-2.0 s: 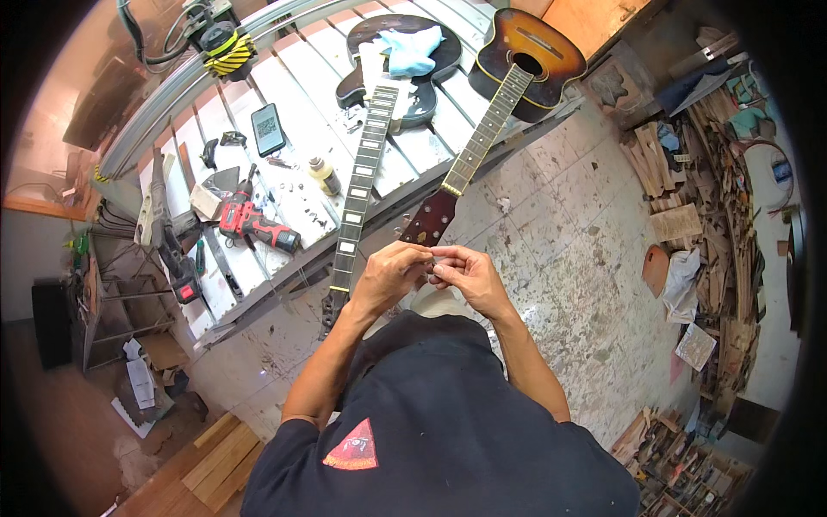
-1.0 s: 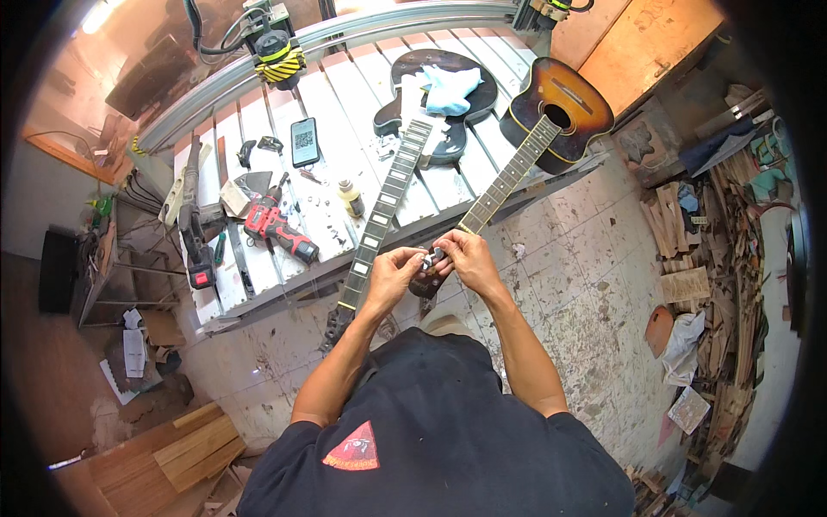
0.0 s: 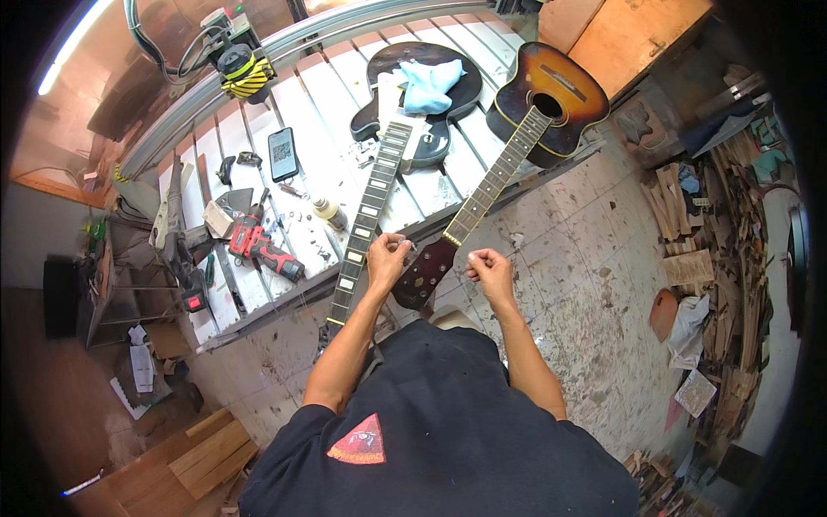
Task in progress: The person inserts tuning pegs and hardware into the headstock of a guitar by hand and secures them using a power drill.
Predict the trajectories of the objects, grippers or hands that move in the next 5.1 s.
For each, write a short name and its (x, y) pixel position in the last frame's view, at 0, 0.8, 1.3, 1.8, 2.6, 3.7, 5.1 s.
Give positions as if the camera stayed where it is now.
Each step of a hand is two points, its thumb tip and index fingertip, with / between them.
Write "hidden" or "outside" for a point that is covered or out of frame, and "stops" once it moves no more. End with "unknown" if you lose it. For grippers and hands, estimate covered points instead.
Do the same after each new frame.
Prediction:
left hand: (409, 243)/(402, 241) (420, 245)/(425, 247) (423, 252)/(420, 250) (424, 255)/(421, 255) (421, 242)/(423, 247) (428, 239)/(434, 243) (414, 250)/(419, 259)
right hand: (470, 254)/(468, 257) (433, 264)/(433, 261) (426, 264)/(428, 262) (429, 265)/(427, 260) (437, 261)/(435, 257) (446, 258)/(442, 256) (443, 256)/(440, 253)

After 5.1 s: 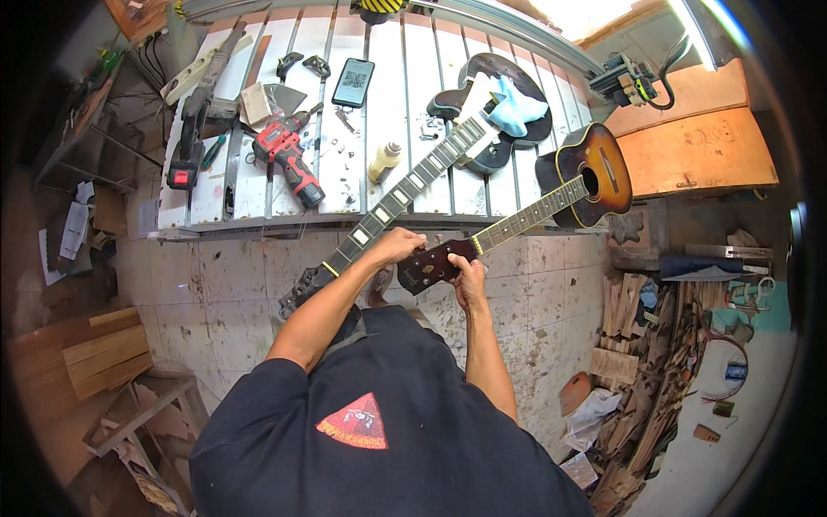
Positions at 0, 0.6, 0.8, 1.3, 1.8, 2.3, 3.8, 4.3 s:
chrome tuning peg: hidden hidden hidden hidden hidden (426, 122) (419, 280) (417, 281)
left hand: (424, 237)/(421, 247) (418, 252)/(419, 260) (419, 258)/(417, 263) (410, 257)/(406, 259) (421, 135)/(428, 126) (427, 135)/(428, 130) (413, 271)/(419, 262) (415, 271)/(421, 266)
right hand: (452, 255)/(449, 252) (451, 257)/(447, 251) (440, 262)/(438, 254) (438, 262)/(438, 252) (462, 300)/(453, 286) (474, 308)/(465, 302) (419, 282)/(415, 275) (409, 282)/(411, 282)

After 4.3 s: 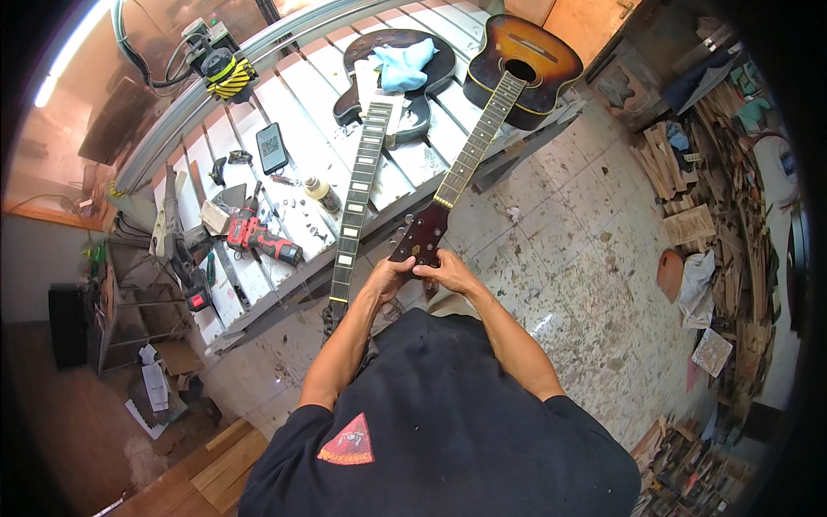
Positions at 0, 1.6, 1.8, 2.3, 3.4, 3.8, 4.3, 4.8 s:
chrome tuning peg: hidden hidden hidden hidden (349, 128) (366, 167) (396, 240) (430, 277)
left hand: (414, 258)/(422, 250) (408, 251)/(418, 244) (407, 252)/(418, 244) (408, 252)/(421, 247) (406, 290)/(401, 292) (394, 300)/(396, 298) (392, 243)/(401, 243) (428, 277)/(436, 273)
right hand: (415, 270)/(422, 268) (430, 267)/(423, 267) (429, 268)/(424, 269) (432, 268)/(427, 263) (354, 135)/(349, 132) (337, 136)/(338, 137) (402, 243)/(403, 238) (438, 280)/(434, 277)

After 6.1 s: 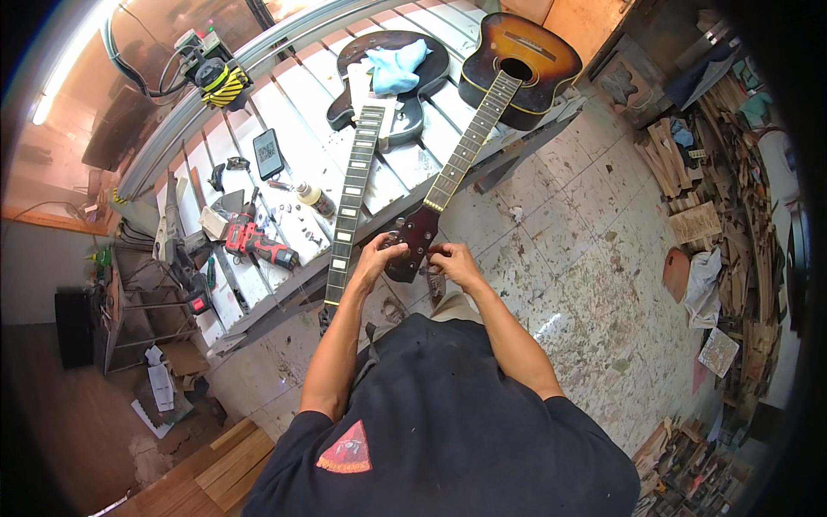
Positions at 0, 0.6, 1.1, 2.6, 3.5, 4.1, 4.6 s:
left hand: (405, 247)/(398, 234) (414, 255)/(414, 234) (413, 254)/(414, 236) (416, 250)/(411, 230) (394, 307)/(384, 295) (370, 311)/(366, 296) (340, 296)/(348, 287)
right hand: (432, 257)/(428, 254) (420, 262)/(422, 251) (419, 261)/(421, 254) (439, 220)/(445, 228) (330, 199)/(330, 203) (326, 232)/(330, 230) (331, 236)/(346, 229)

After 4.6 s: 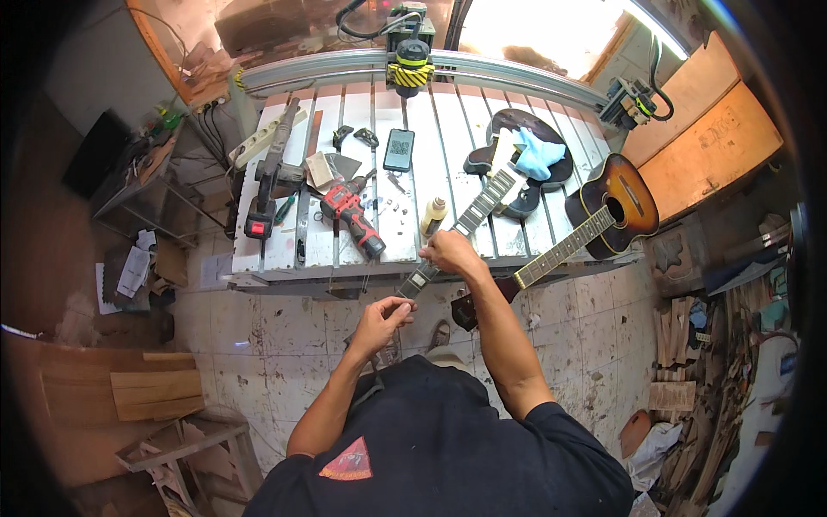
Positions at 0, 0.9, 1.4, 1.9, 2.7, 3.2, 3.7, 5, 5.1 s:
chrome tuning peg: (423, 252) (484, 331) (497, 310) (502, 307) stops
left hand: (408, 307)/(414, 303) (473, 340)/(476, 344) (471, 289)/(473, 271) (479, 299)/(486, 285) (481, 300)/(485, 292) stops
right hand: (421, 254)/(434, 256) (481, 335)/(476, 332) (497, 313)/(491, 314) (494, 311)/(489, 311) (485, 306)/(483, 306) (483, 306)/(480, 305) (486, 314)/(483, 307) stops

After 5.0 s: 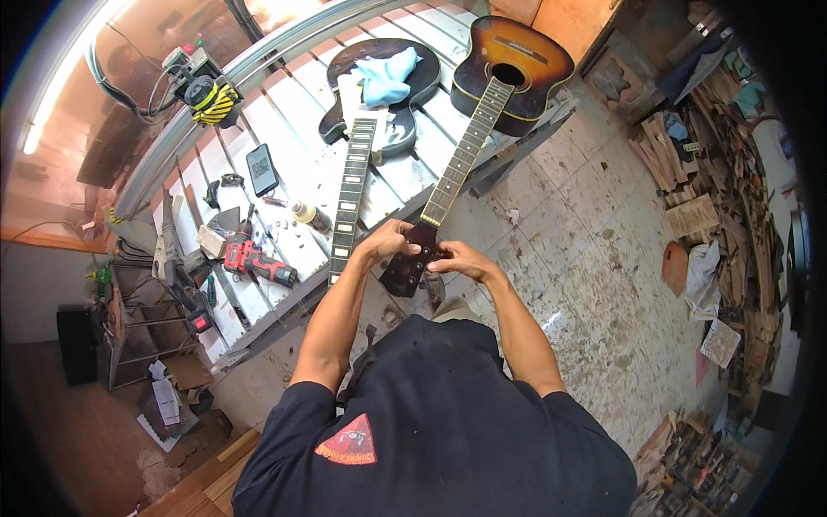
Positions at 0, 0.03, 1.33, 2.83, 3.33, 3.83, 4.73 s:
left hand: (417, 253)/(423, 245) (417, 252)/(423, 244) (416, 249)/(408, 231) (408, 268)/(415, 261) (406, 268)/(418, 260) (407, 267)/(416, 260) (396, 266)/(408, 265)
right hand: (429, 264)/(429, 260) (427, 263)/(429, 260) (428, 284)/(426, 290) (435, 264)/(434, 269) (432, 277)/(431, 280) (430, 275)/(429, 280) (449, 268)/(446, 270)

